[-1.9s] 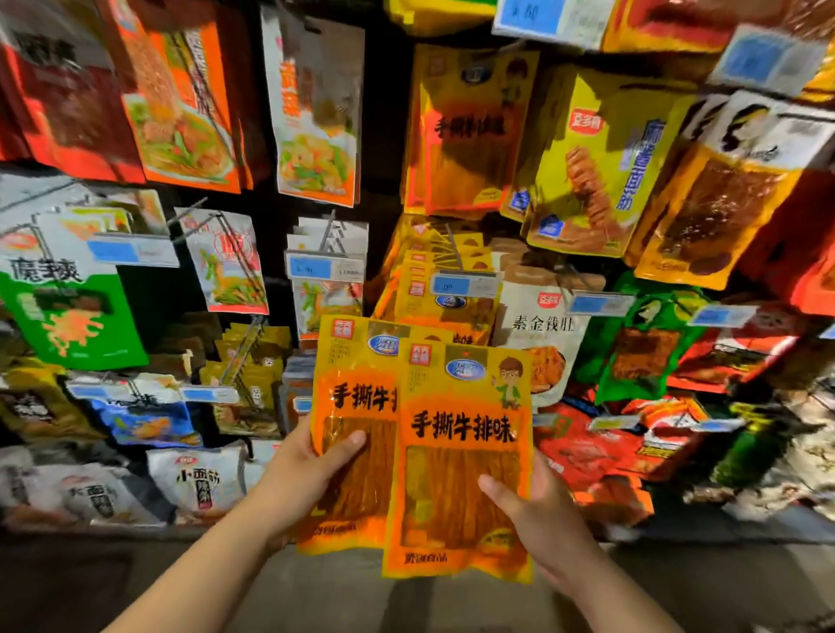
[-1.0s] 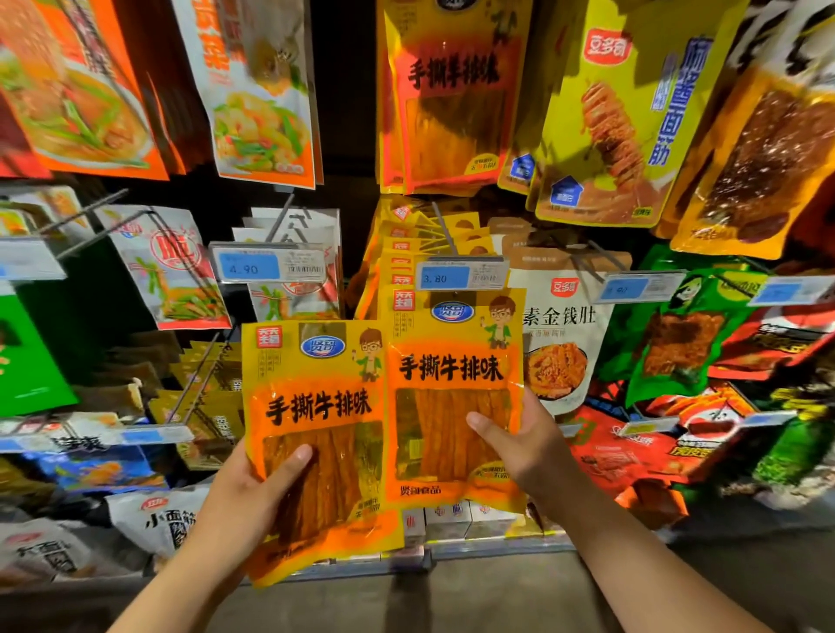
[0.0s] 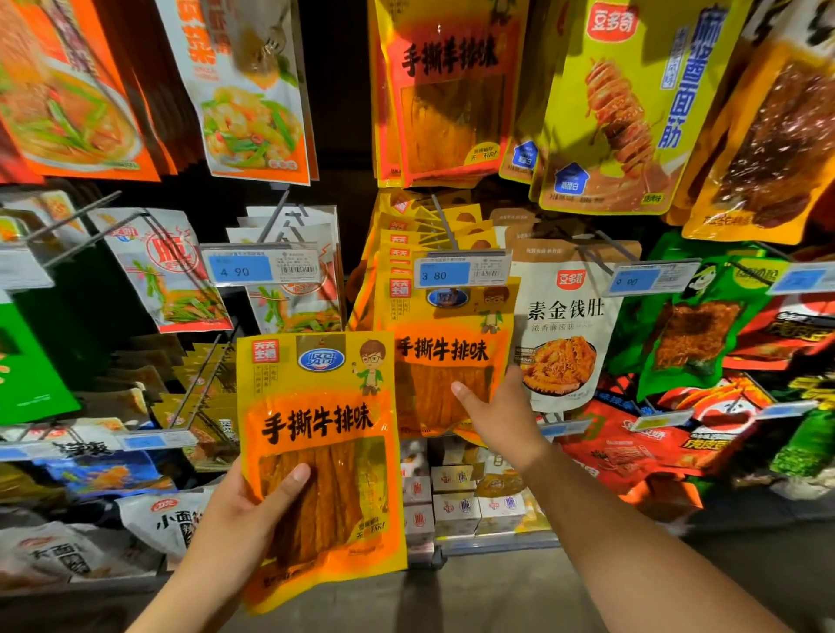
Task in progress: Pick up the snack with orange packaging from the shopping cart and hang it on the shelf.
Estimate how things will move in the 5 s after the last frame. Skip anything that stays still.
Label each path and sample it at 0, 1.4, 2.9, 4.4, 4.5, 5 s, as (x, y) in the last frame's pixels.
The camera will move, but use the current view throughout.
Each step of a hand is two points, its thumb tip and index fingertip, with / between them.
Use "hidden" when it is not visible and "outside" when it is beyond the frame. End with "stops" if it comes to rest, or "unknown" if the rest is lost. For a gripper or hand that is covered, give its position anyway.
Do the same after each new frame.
orange snack packet: (322, 459) (452, 403) (446, 366) hidden hidden hidden
left hand: (300, 467)/(293, 440) (430, 402)/(426, 383) (431, 376)/(409, 347) unknown
right hand: (456, 382)/(489, 366) (480, 405)/(496, 363) (453, 383)/(476, 345) unknown

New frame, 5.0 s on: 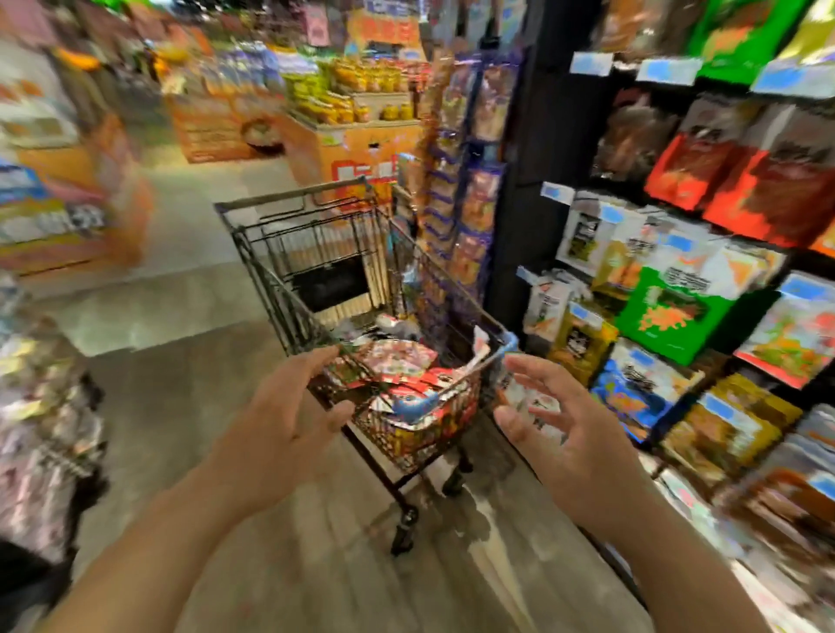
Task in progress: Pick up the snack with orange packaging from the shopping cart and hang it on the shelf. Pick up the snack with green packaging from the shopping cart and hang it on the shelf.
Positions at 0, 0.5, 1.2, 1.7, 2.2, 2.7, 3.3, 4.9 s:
green and white snack packet: (338, 344) (338, 344) (338, 344) (338, 344) (338, 344) (337, 343) (334, 344) (421, 266)
left hand: (354, 399)/(347, 349) (314, 317)/(312, 278) (316, 274)/(318, 263) (320, 270)/(328, 258) (339, 294)/(344, 292) (330, 340)/(328, 339) (330, 340)/(329, 341) (393, 268)/(411, 249)
right hand: (505, 411)/(503, 356) (409, 295)/(419, 254) (376, 286)/(379, 270) (352, 284)/(359, 273) (344, 321)/(360, 320) (339, 342)/(357, 344) (345, 343)/(349, 346) (422, 286)/(445, 275)

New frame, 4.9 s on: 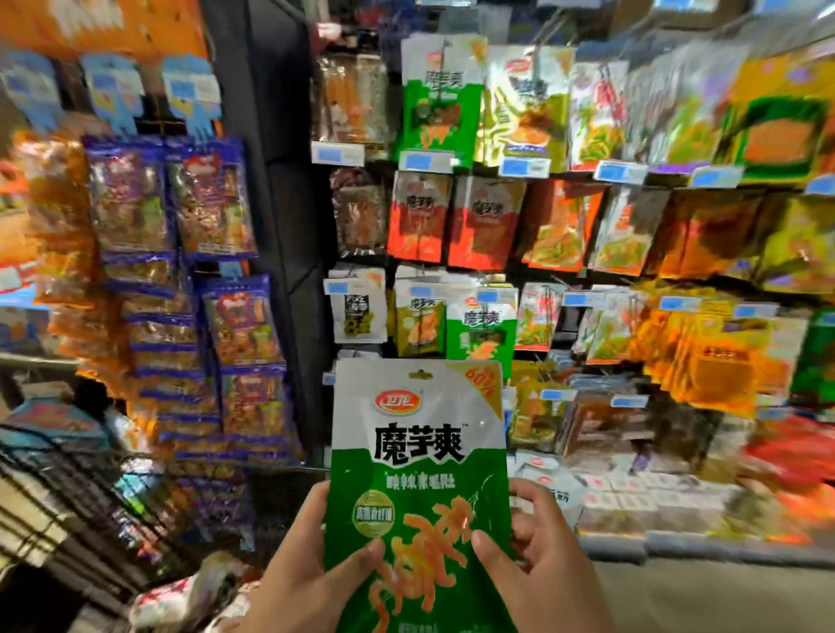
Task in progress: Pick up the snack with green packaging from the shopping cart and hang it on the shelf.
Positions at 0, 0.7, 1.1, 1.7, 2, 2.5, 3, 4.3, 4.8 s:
green and white snack packet: (417, 506) (622, 412) (585, 283) (548, 155) (524, 130) (462, 103) (453, 91) (442, 107) (442, 107)
left hand: (395, 557)/(379, 494) (589, 449)/(556, 394) unknown
right hand: (482, 544)/(501, 498) (697, 477)/(714, 416) unknown

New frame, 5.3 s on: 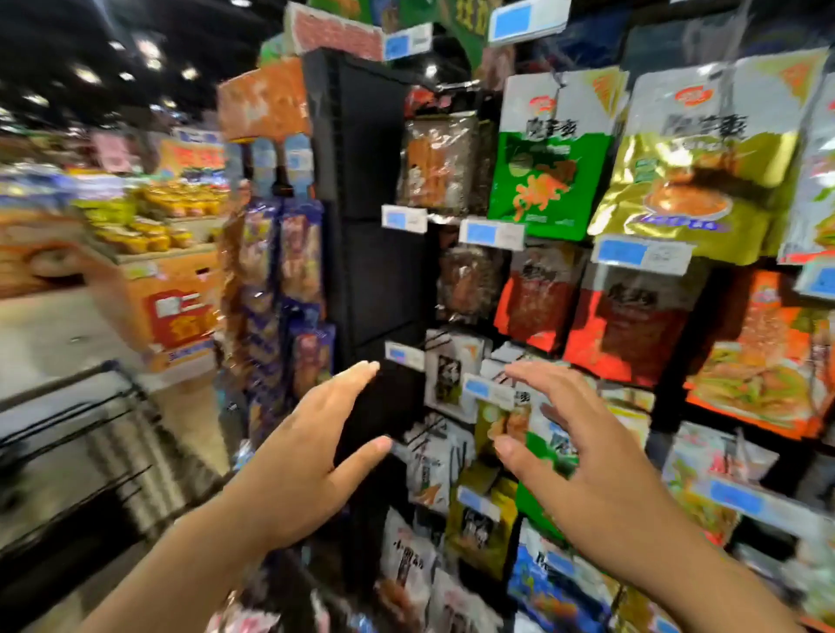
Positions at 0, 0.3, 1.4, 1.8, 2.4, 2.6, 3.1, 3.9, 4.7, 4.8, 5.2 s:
white and red vegetable snack packet: hidden hidden outside outside outside outside outside outside outside outside (117, 603)
left hand: (389, 436)/(377, 357) outside/(171, 581) outside outside outside outside/(91, 632) outside outside outside outside (71, 602)/(105, 589)
right hand: (504, 447)/(497, 366) outside/(357, 579) outside outside/(28, 581) outside/(89, 604) outside/(85, 597) outside/(88, 614) outside (138, 631)/(150, 630) (145, 618)/(161, 619) (66, 629)/(129, 618)

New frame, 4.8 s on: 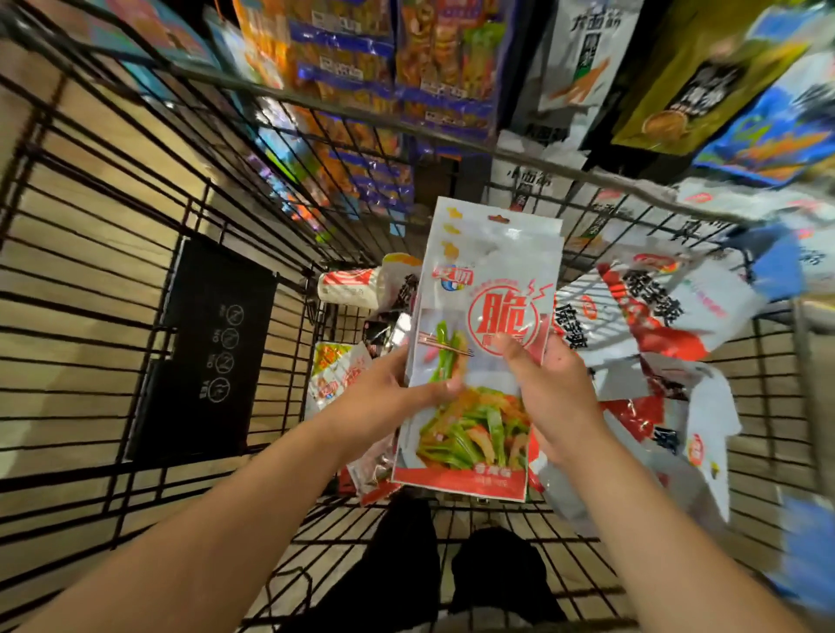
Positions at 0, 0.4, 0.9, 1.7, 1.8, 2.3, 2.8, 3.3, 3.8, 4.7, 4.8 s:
white and red vegetable snack packet: (478, 352) (574, 339) outside hidden hidden hidden hidden hidden hidden hidden hidden
white and red vegetable snack packet: hidden (487, 298) outside hidden hidden hidden hidden hidden hidden hidden hidden
left hand: (458, 386)/(453, 358) (551, 375)/(539, 332) outside unknown
right hand: (495, 331)/(496, 323) (585, 405)/(629, 344) outside unknown

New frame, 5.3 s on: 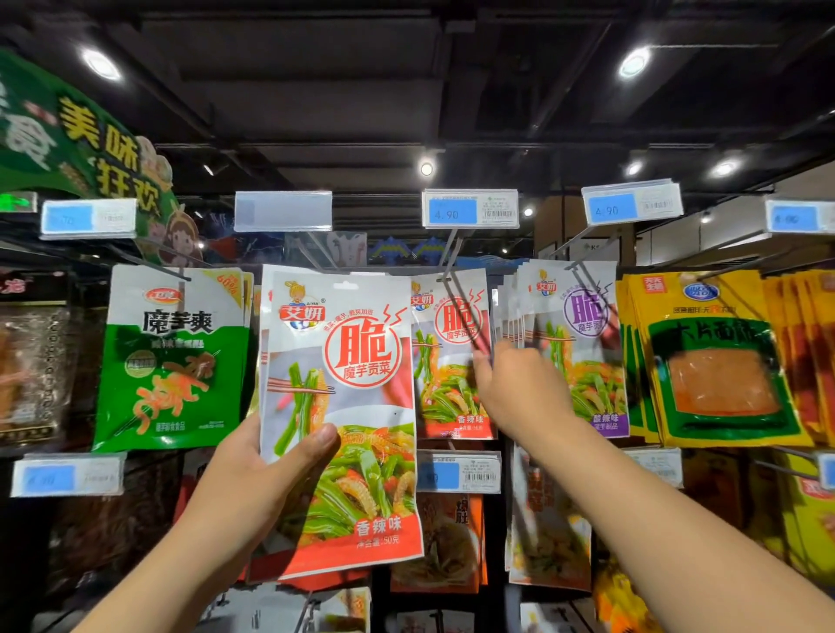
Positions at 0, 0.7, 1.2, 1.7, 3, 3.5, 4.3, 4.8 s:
white and red vegetable snack packet: (339, 420) (496, 383) (470, 356) (470, 349) (454, 351) hidden hidden hidden
white and red vegetable snack packet: hidden (363, 394) (344, 393) (312, 390) (318, 399) (416, 384) (466, 349) (473, 356)
left hand: (333, 425)/(322, 394) (362, 417)/(362, 399) (333, 415)/(334, 395) (301, 410)/(300, 392) (300, 420)/(306, 401) (399, 408)/(403, 397) (452, 363)/(459, 359) (461, 358)/(430, 319)
right hand: (475, 353)/(485, 366) (519, 402)/(518, 383) (491, 361)/(489, 345) (489, 356)/(484, 344) (470, 369)/(493, 374) (445, 383)/(470, 341) (495, 350)/(524, 311) (500, 355)/(526, 317)

